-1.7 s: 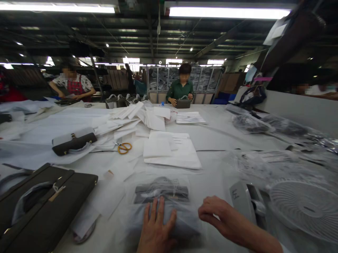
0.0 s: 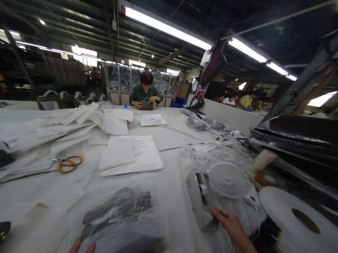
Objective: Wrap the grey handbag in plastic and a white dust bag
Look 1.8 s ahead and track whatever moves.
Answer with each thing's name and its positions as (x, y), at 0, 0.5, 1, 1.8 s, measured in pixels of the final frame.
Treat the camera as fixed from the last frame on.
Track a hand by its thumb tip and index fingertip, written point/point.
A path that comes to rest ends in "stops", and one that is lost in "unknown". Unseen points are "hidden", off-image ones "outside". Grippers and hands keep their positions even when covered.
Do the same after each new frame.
piece of clear tape: (213, 213) (218, 228) hidden hidden
right hand: (213, 208)/(211, 211) (217, 228)/(215, 233) (150, 214)/(152, 215) (90, 226)/(93, 221)

